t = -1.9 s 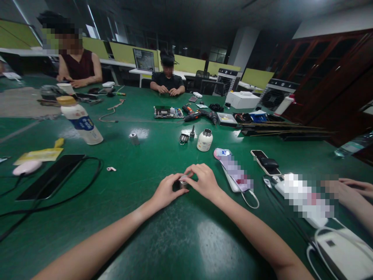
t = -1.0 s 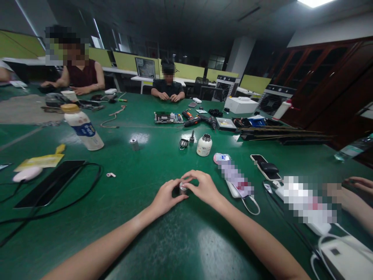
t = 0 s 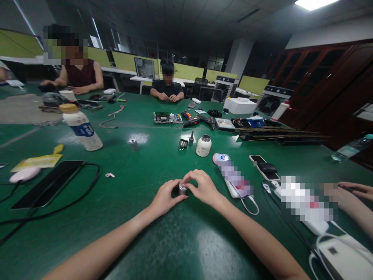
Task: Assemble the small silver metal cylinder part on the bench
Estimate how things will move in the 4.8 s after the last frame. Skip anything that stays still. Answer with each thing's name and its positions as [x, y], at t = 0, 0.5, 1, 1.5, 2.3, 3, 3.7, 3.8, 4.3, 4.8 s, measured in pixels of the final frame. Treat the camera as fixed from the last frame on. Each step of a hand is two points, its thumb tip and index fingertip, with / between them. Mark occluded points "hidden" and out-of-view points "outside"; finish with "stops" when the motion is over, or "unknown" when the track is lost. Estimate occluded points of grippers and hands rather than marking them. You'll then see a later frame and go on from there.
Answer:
right hand: [184, 184]/[183, 184] [182, 186]/[181, 183] [195, 179]/[188, 175] [188, 183]/[179, 175] [185, 178]/[185, 172] [192, 175]/[191, 167] [187, 179]/[185, 173] [185, 183]/[182, 180] [184, 179]/[184, 174] [185, 180]/[184, 173]

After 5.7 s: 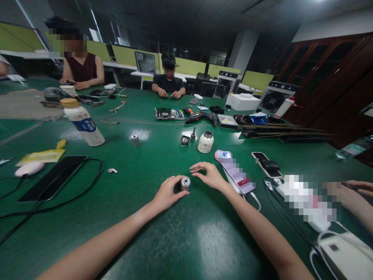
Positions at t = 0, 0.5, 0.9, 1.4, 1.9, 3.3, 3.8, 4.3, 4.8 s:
right hand: [192, 175]/[189, 170] [186, 181]/[181, 178] [186, 177]/[188, 170] [189, 174]/[189, 163] [193, 176]/[191, 165] [185, 182]/[185, 180] [194, 174]/[191, 175] [193, 174]/[191, 174] [191, 172]/[190, 170]

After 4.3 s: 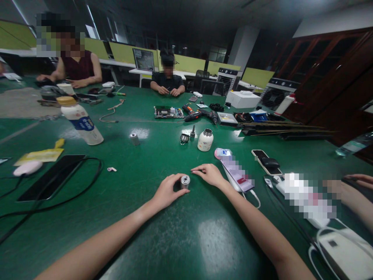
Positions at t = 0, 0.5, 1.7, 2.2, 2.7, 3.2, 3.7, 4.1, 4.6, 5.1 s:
right hand: [193, 172]/[190, 172] [190, 170]/[190, 169] [185, 180]/[181, 176] [190, 168]/[185, 173] [186, 177]/[184, 179] [191, 169]/[189, 168] [193, 170]/[189, 170] [190, 172]/[188, 171] [184, 180]/[184, 179] [185, 176]/[186, 177]

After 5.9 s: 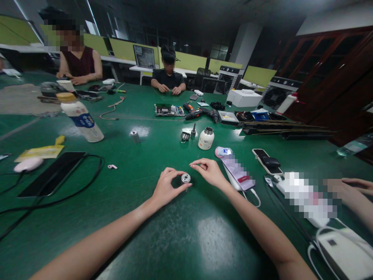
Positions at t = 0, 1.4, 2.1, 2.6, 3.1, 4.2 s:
right hand: [192, 165]/[190, 165] [184, 176]/[188, 176] [186, 175]/[184, 176] [191, 172]/[191, 172] [191, 170]/[190, 169] [184, 179]/[185, 177]

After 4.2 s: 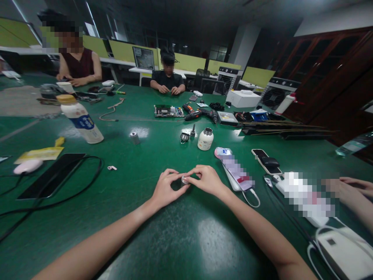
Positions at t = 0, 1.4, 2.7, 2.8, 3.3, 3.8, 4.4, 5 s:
right hand: [184, 180]/[185, 177] [185, 179]/[184, 176] [189, 171]/[188, 169] [187, 173]/[185, 171] [185, 177]/[188, 178] [186, 179]/[188, 178] [194, 180]/[190, 177] [202, 169]/[196, 177]

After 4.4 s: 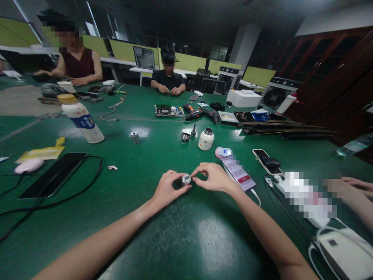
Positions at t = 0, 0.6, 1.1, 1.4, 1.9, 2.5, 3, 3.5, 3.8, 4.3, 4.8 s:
small silver metal cylinder: [186, 180] [186, 180] [186, 180] [186, 180] [186, 180] [186, 180] [185, 176] [182, 172] [180, 172] [180, 172] [182, 175]
left hand: [190, 186]/[188, 178] [190, 186]/[188, 177] [189, 186]/[188, 177] [190, 187]/[188, 177] [189, 186]/[188, 177] [190, 186]/[188, 177] [188, 182]/[186, 172] [183, 177]/[182, 169] [181, 177]/[181, 170] [182, 177]/[181, 169] [175, 177]/[179, 164]
right hand: [195, 180]/[191, 177] [203, 169]/[196, 177] [204, 181]/[207, 188] [204, 177]/[205, 183] [188, 179]/[189, 175] [189, 171]/[195, 165] [191, 173]/[192, 172] [188, 171]/[185, 173] [184, 173]/[178, 176] [185, 172]/[180, 175] [184, 174]/[182, 164]

